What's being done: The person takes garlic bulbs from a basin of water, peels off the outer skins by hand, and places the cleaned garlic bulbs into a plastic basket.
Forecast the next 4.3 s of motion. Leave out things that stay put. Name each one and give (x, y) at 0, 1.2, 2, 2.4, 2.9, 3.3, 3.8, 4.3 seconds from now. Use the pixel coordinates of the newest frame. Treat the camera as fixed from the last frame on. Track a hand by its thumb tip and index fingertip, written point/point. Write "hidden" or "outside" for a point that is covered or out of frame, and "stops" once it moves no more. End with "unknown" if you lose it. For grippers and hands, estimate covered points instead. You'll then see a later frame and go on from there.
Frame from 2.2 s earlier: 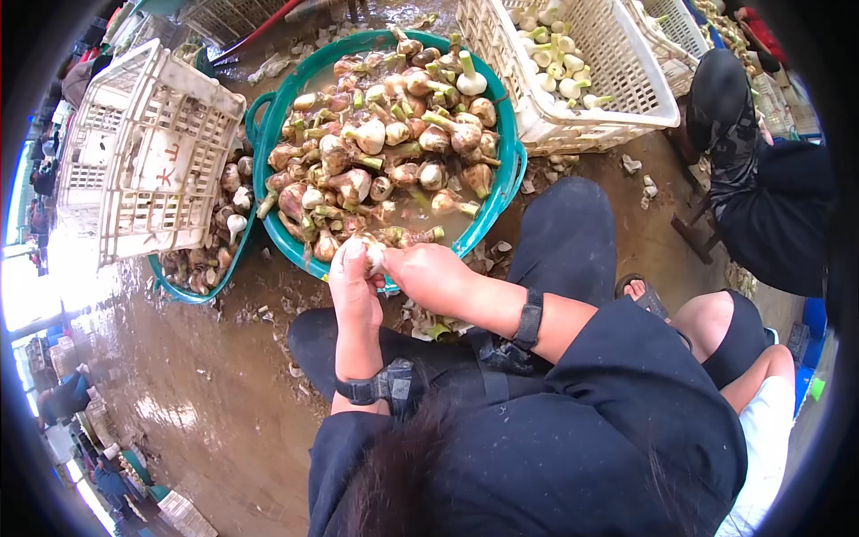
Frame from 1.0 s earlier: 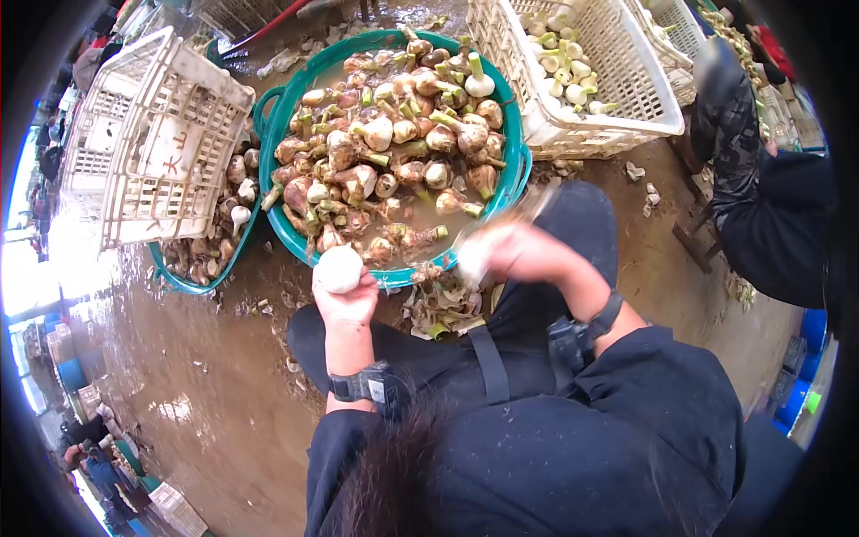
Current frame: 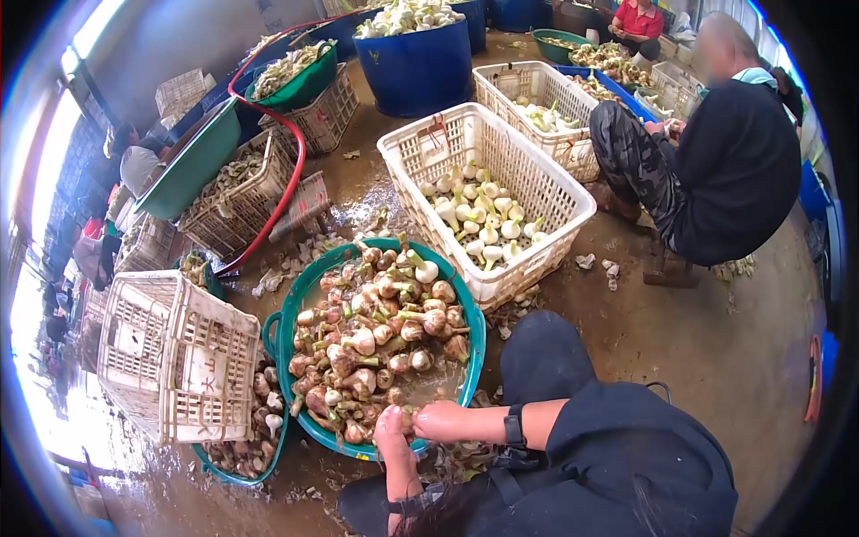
garlic bulb: (405, 420) (366, 424) (270, 412) (118, 328) hidden hidden hidden hidden
garlic bulb: (456, 348) (456, 348) (424, 374) (406, 388) (285, 201) outside outside outside
left hand: (392, 406)/(396, 404) (340, 413)/(354, 410) (277, 409)/(264, 403) (138, 345)/(116, 339) (287, 183)/(299, 205) outside outside outside
right hand: (416, 427)/(427, 425) (457, 422)/(446, 402) (428, 372)/(435, 357) (404, 399)/(395, 392) (286, 189)/(306, 192) outside outside outside

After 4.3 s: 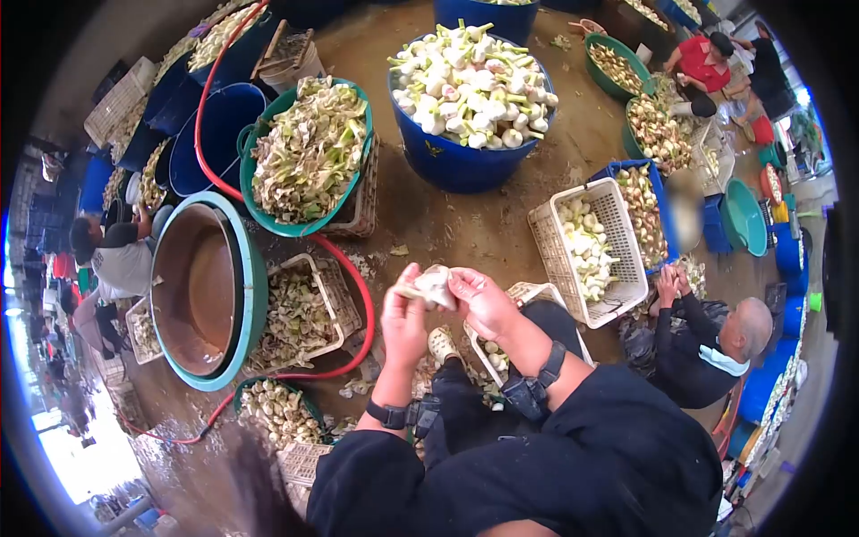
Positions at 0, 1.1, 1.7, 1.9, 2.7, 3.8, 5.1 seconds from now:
garlic bulb: (431, 285) (244, 149) (231, 95) (232, 101) (228, 110) (217, 176) hidden
red hose: (205, 161) (205, 161) (205, 161) (205, 161) (205, 161) (201, 125) (159, 110)
left hand: (422, 292)/(417, 273) (229, 155)/(242, 150) (218, 101)/(227, 98) (223, 101)/(231, 97) (223, 118)/(229, 113) (209, 168)/(199, 173) (145, 248)/(141, 249)
right hand: (451, 273)/(433, 272) (269, 119)/(273, 120) (240, 78)/(244, 82) (269, 60)/(268, 61) (232, 91)/(235, 93) (315, 105)/(310, 109) (147, 67)/(149, 72)

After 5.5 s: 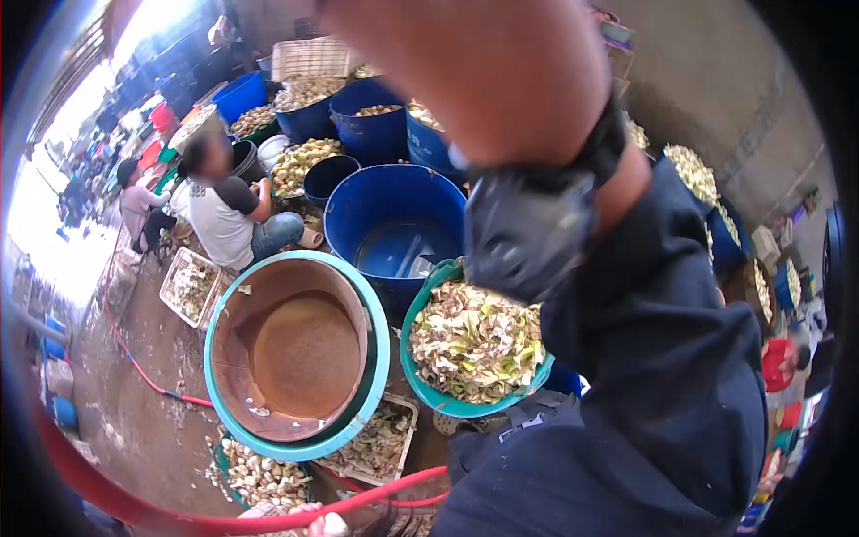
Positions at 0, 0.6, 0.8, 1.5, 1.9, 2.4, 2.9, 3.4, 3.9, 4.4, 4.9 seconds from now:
garlic bulb: (333, 525) (299, 483) (315, 436) (423, 389) (426, 475) (454, 514) outside outside hidden hidden hidden
red hose: (148, 517) (115, 496) (222, 236) (475, 295) (548, 336) (503, 304) (503, 304) (503, 304) (503, 304) hidden hidden
left hand: (302, 488)/(285, 475) (285, 474)/(262, 461) (301, 423)/(276, 413) (407, 382)/(401, 363) (409, 468)/(402, 459) (439, 507)/(431, 504) outside outside outside outside outside
right hand: (332, 73)/(296, 47) (344, 2)/outside (511, 3)/outside (577, 280)/(577, 283) (573, 241)/(568, 241) (520, 301)/(518, 301) (459, 411)/(462, 407) outside outside outside outside

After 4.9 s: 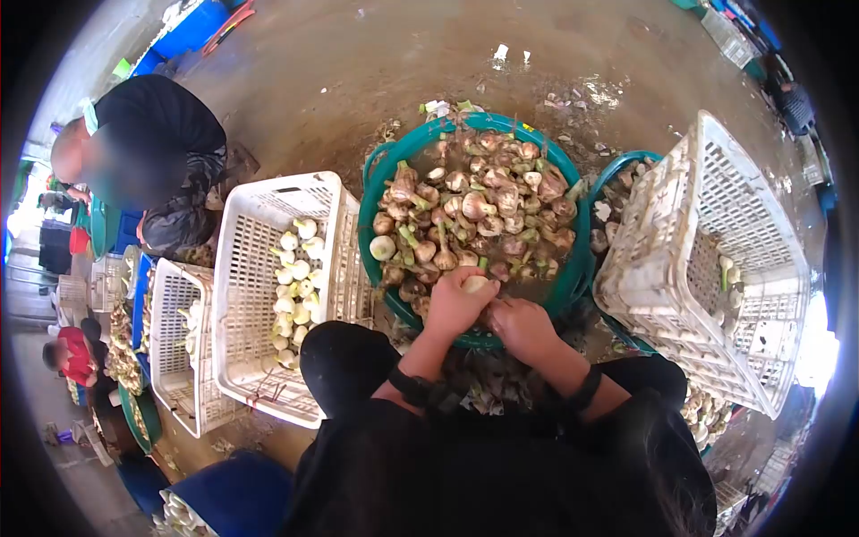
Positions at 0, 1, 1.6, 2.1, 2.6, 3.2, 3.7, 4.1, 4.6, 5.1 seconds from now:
garlic bulb: (475, 286) (475, 282) (439, 311) hidden hidden hidden hidden hidden hidden hidden
garlic bulb: hidden hidden hidden (497, 307) (484, 324) (501, 318) (462, 314) (287, 317) hidden hidden
left hand: (494, 281)/(480, 276) (460, 279)/(460, 275) (419, 299)/(428, 298) (466, 302)/(468, 307) (483, 306)/(487, 319) (495, 331)/(506, 313) (442, 292)/(449, 297) (382, 303)/(401, 304) (464, 292)/(468, 302) (482, 308)/(484, 309)
right hand: (492, 315)/(496, 307) (503, 364)/(497, 342) (462, 354)/(462, 316) (499, 289)/(497, 283) (492, 333)/(498, 331) (521, 304)/(511, 307) (480, 347)/(487, 326) (479, 308)/(488, 301) (478, 332)/(483, 327) (492, 320)/(490, 324)

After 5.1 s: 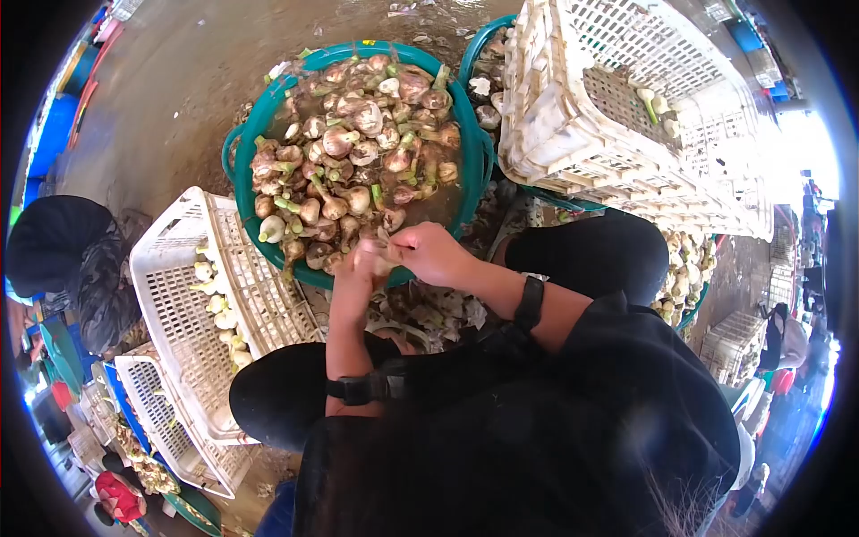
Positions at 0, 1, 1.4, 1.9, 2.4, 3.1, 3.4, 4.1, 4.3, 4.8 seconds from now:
garlic bulb: (377, 258) (380, 262) (377, 263) (389, 266) (368, 261) (341, 262) (326, 269) (227, 331) (208, 326) hidden
garlic bulb: hidden hidden hidden hidden (424, 216) (424, 216) (424, 216) (424, 216) (409, 225) (367, 251)
left hand: (369, 241)/(378, 239) (376, 255)/(365, 234) (366, 255)/(367, 227) (375, 254)/(382, 234) (346, 256)/(351, 245) (321, 258)/(323, 244) (304, 266)/(311, 252) (211, 342)/(223, 296) (253, 286)/(271, 265) (346, 240)/(359, 257)
right hand: (390, 247)/(394, 252) (393, 249)/(385, 236) (387, 243)/(387, 232) (396, 248)/(394, 239) (429, 294)/(419, 275) (366, 266)/(382, 269) (372, 269)/(377, 276) (381, 264)/(389, 257) (417, 227)/(420, 216) (392, 258)/(384, 248)

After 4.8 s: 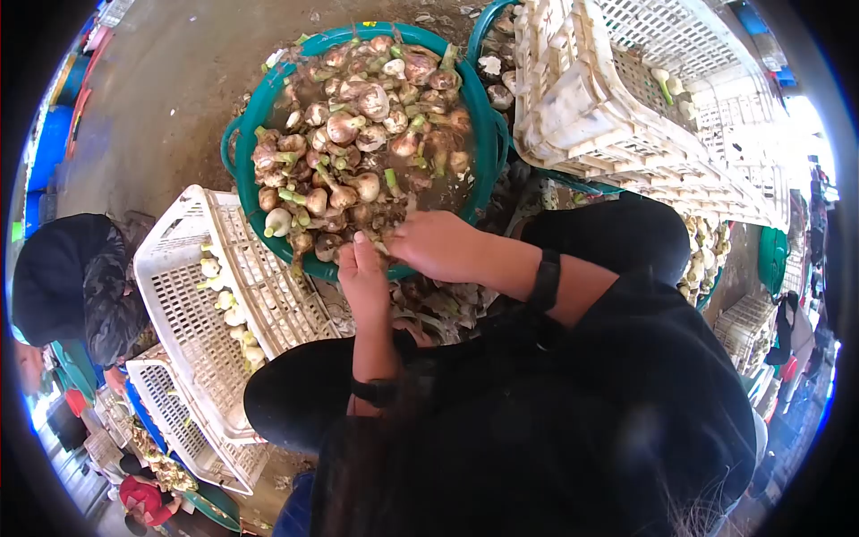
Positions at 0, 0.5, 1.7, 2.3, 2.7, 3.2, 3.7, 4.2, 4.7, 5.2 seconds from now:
garlic bulb: (380, 244) (398, 239) (543, 99) (422, 147) stops
garlic bulb: hidden hidden hidden (371, 223) (373, 242) (367, 242) (361, 246) (375, 251) (391, 253) (385, 241)
left hand: (357, 233)/(372, 250) (395, 243)/(395, 223) (345, 237)/(358, 234) (387, 225)/(363, 206) (390, 243)/(364, 217) (394, 243)/(354, 217) (367, 258)/(350, 220) (372, 242)/(367, 224) (389, 252)/(376, 214) (383, 255)/(374, 207)
right hand: (406, 250)/(398, 240) (410, 233)/(413, 235) (442, 136)/(419, 133) (396, 207)/(386, 197) (393, 235)/(406, 236) (409, 231)/(416, 233) (439, 222)/(446, 220) (394, 227)/(405, 228) (408, 217)/(414, 222) (400, 225)/(406, 228)

